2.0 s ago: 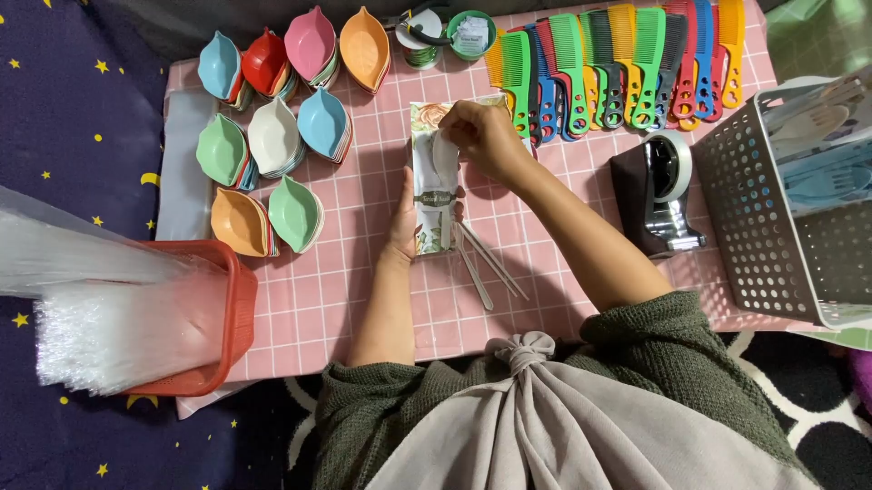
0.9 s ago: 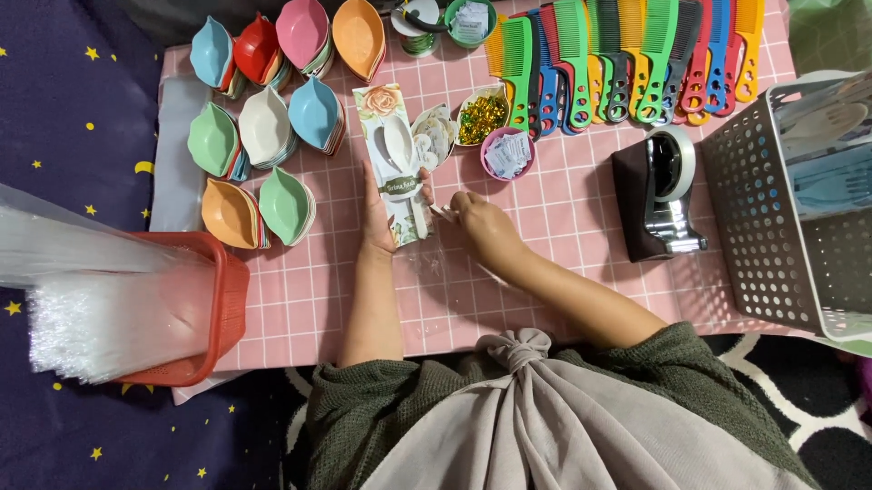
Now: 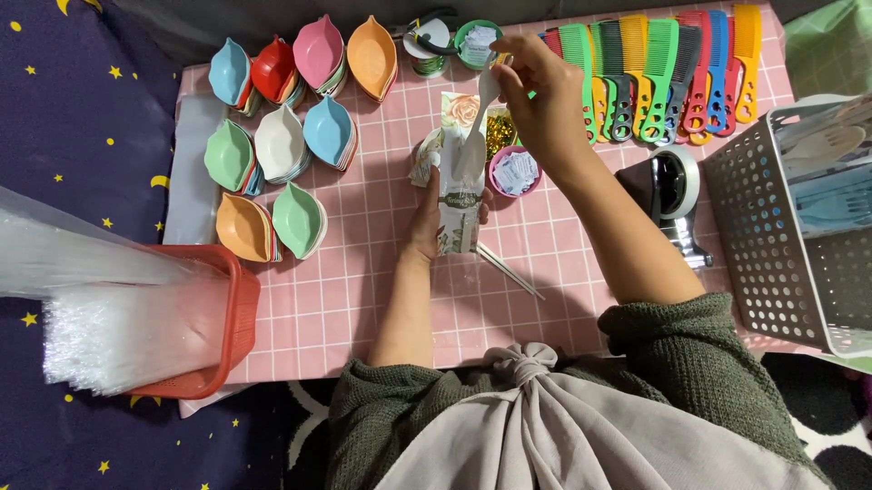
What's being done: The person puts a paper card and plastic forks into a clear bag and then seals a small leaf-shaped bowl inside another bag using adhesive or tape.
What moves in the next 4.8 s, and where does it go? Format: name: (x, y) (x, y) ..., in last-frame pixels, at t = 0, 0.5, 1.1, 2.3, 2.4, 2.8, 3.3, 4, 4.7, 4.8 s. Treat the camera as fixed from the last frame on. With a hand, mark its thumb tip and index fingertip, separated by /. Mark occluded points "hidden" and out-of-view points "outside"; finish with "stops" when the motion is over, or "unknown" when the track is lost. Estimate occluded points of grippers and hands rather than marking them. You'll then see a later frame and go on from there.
floral paper card: (461, 173) (457, 175) (458, 176) (399, 161) (399, 162) (396, 163) (404, 165) (414, 165) stops
clear plastic bag: (459, 199) (457, 204) (458, 204) (407, 193) (407, 194) (405, 194) (411, 195) (421, 196) stops
white plastic spoon: (466, 174) (460, 183) (462, 184) (407, 164) (407, 165) (404, 166) (412, 168) (424, 169) stops
white plastic fork: (476, 129) (463, 160) (454, 187) (403, 173) (403, 174) (401, 174) (408, 176) (418, 177) stops
pair of white chopsticks: (504, 267) (504, 267) (504, 267) (504, 267) (498, 259) (480, 240) (544, 207) (540, 213) (541, 199) (540, 199)
left hand: (433, 168)/(482, 176) (431, 169)/(483, 188) (432, 168)/(484, 183) (365, 158)/(428, 163) (366, 158)/(429, 162) (360, 156)/(422, 159) (368, 158)/(430, 164) (383, 158)/(439, 164) stops
right hand: (496, 62)/(493, 54) (472, 95)/(465, 89) (452, 137)/(441, 138) (462, 230)/(467, 220) (461, 237)/(469, 218) (459, 233)/(460, 216) (506, 177)/(495, 155) (527, 185)/(517, 163) (532, 180)/(525, 157) (529, 179)/(518, 163)

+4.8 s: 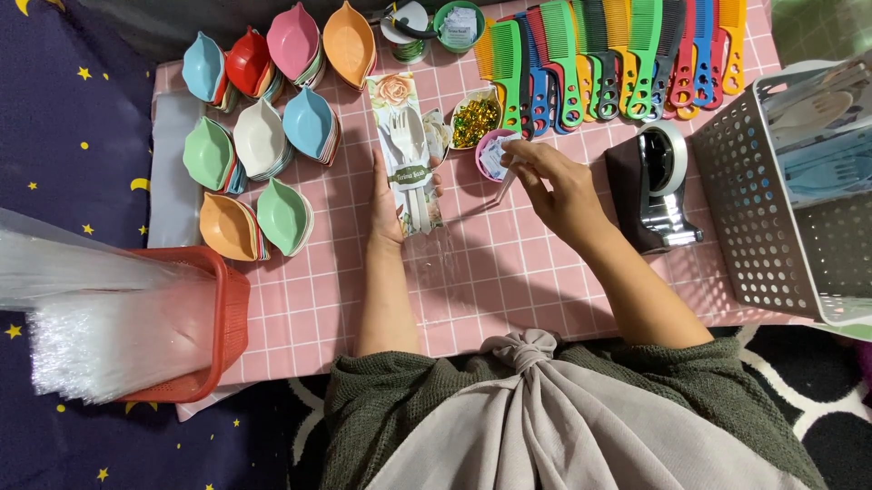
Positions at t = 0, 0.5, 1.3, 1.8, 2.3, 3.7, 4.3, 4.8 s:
floral paper card: (403, 154) (407, 153) (461, 166) (466, 167) (459, 170) (451, 170) (443, 213) (457, 208)
clear plastic bag: (410, 185) (414, 184) (459, 191) (462, 191) (456, 194) (451, 194) (445, 230) (456, 217)
white plastic spoon: (413, 158) (415, 157) (468, 171) (471, 171) (464, 174) (458, 173) (452, 220) (462, 218)
white plastic fork: (407, 166) (411, 165) (460, 178) (465, 178) (459, 181) (454, 180) (447, 226) (458, 224)
pair of white chopsticks: (507, 180) (504, 174) (462, 73) (447, 100) (446, 132) (436, 168) (429, 213) (443, 213)
left hand: (371, 149)/(430, 155) (374, 149)/(433, 154) (432, 158)/(485, 172) (436, 163)/(488, 168) (431, 158)/(484, 167) (422, 157)/(472, 173) (411, 152)/(462, 160) (416, 160)/(475, 162)
right hand: (513, 163)/(501, 147) (511, 162)/(501, 146) (480, 18)/(484, 9) (448, 42)/(434, 29) (450, 68)/(443, 59) (447, 89)/(436, 70) (436, 147)/(428, 145) (459, 144)/(456, 135)

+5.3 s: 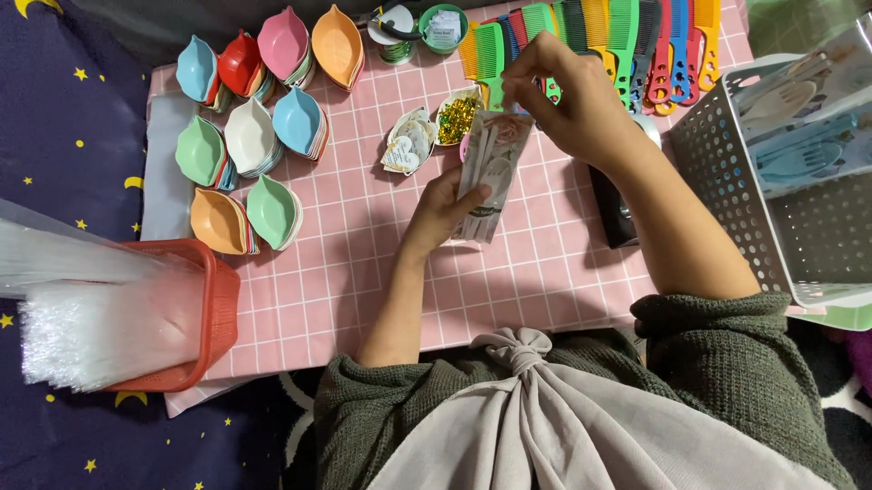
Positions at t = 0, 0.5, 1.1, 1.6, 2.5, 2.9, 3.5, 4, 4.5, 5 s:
floral paper card: (490, 174) (497, 182) (496, 183) (487, 183) (452, 183) (446, 207) (445, 206) (457, 204) (474, 205) (472, 200)
clear plastic bag: (490, 174) (498, 178) (498, 178) (488, 179) (449, 179) (442, 203) (441, 202) (453, 199) (474, 201) (472, 195)
white plastic spoon: hidden hidden hidden hidden (462, 194) (457, 215) (455, 213) (465, 214) hidden hidden
white plastic fork: hidden hidden hidden hidden (458, 199) (453, 219) (451, 216) (463, 218) hidden hidden
pair of white chopsticks: hidden hidden hidden hidden (444, 195) (441, 216) (440, 216) (452, 217) hidden hidden
left hand: (488, 187)/(494, 172) (496, 195)/(499, 179) (497, 196)/(499, 178) (490, 197)/(493, 179) (440, 166)/(439, 159) (410, 174)/(402, 156) (409, 182)/(395, 155) (426, 188)/(417, 161) (453, 192)/(457, 179) (447, 185)/(448, 173)
right hand: (512, 82)/(518, 81) (516, 137)/(516, 120) (515, 153)/(508, 141) (494, 161)/(480, 143) (476, 244)/(483, 239) (485, 250)/(488, 248) (484, 250)/(484, 248) (489, 233)/(486, 208) (493, 172)/(491, 168) (502, 159)/(497, 162)

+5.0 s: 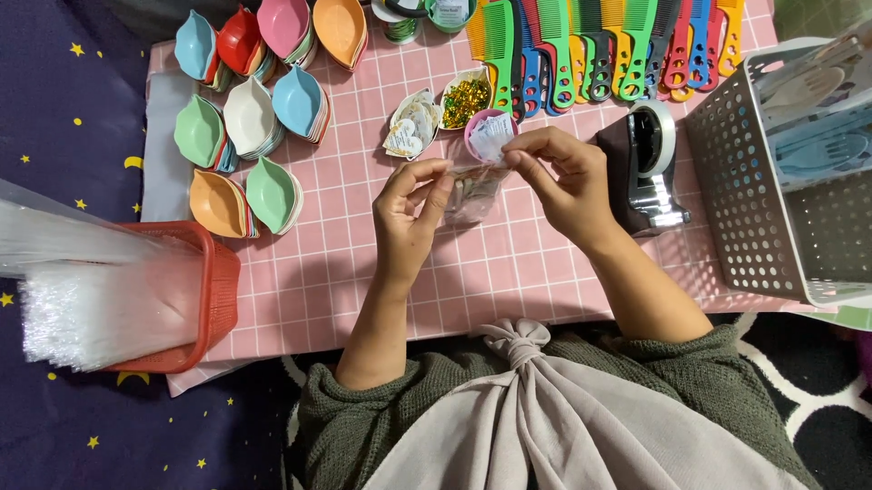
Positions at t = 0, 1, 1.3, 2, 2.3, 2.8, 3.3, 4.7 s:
floral paper card: (474, 192) (479, 188) (475, 191) (479, 196) (479, 197) (479, 200) (484, 200) (497, 235)
clear plastic bag: (474, 186) (480, 184) (476, 186) (479, 191) (479, 194) (479, 197) (484, 200) (497, 235)
left hand: (448, 176)/(450, 163) (457, 191)/(460, 179) (453, 188)/(453, 170) (442, 177)/(443, 164) (457, 192)/(466, 173) (456, 188)/(462, 182) (452, 188)/(457, 182) (447, 201)/(446, 198)
right hand: (506, 150)/(501, 153) (478, 190)/(488, 141) (481, 175)/(491, 153) (512, 160)/(508, 161) (507, 178)/(504, 162) (510, 181)/(512, 181) (508, 180)/(515, 182) (485, 221)/(489, 183)

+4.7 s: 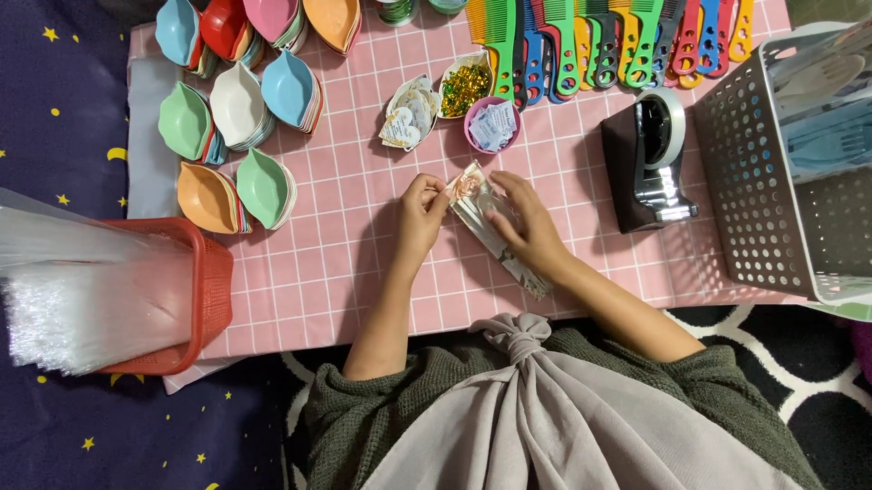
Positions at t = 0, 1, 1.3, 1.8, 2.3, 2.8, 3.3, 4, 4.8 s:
floral paper card: (496, 229) (530, 205) (548, 202) (543, 170) (514, 178) stops
clear plastic bag: (496, 229) (530, 205) (548, 202) (543, 170) (514, 175) stops
pair of white chopsticks: (486, 233) (513, 208) hidden hidden hidden hidden hidden hidden hidden
piece of clear tape: hidden hidden hidden hidden hidden hidden hidden (674, 201) (672, 219)
left hand: (445, 194)/(444, 189) (500, 167)/(502, 162) (512, 168)/(509, 152) (519, 182)/(519, 178) (497, 170)/(495, 155) (492, 171)/(488, 164) (491, 169)/(489, 168) (492, 179)/(490, 177) (489, 179)/(487, 175)
right hand: (484, 215)/(488, 175) (558, 161)/(562, 129) (578, 177)/(570, 160) (542, 165)/(539, 159) (541, 153)/(546, 150) (543, 156)/(547, 155) (557, 157)/(559, 154) (689, 204)/(679, 200) (683, 225)/(682, 233)

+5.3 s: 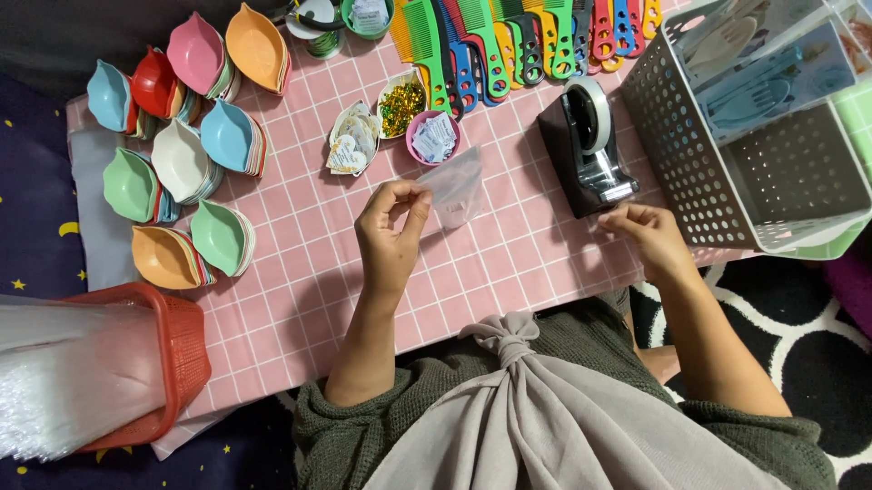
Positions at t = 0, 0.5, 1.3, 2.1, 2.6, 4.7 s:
floral paper card: (454, 191) (456, 192) (456, 195) (479, 178) (506, 175) (857, 66)
clear plastic bag: (454, 188) (456, 189) (456, 195) (479, 178) (506, 175) (857, 66)
piece of clear tape: (597, 225) (476, 205) (456, 189) hidden hidden hidden
left hand: (428, 192)/(424, 193) (435, 196)/(430, 197) (447, 210)/(446, 202) (480, 218)/(477, 207) (461, 245)/(463, 232) (332, 243)/(332, 232)
right hand: (598, 218)/(598, 222) (483, 202)/(484, 202) (462, 187)/(476, 187) (489, 202)/(502, 185) (500, 175)/(513, 163) outside/(864, 88)

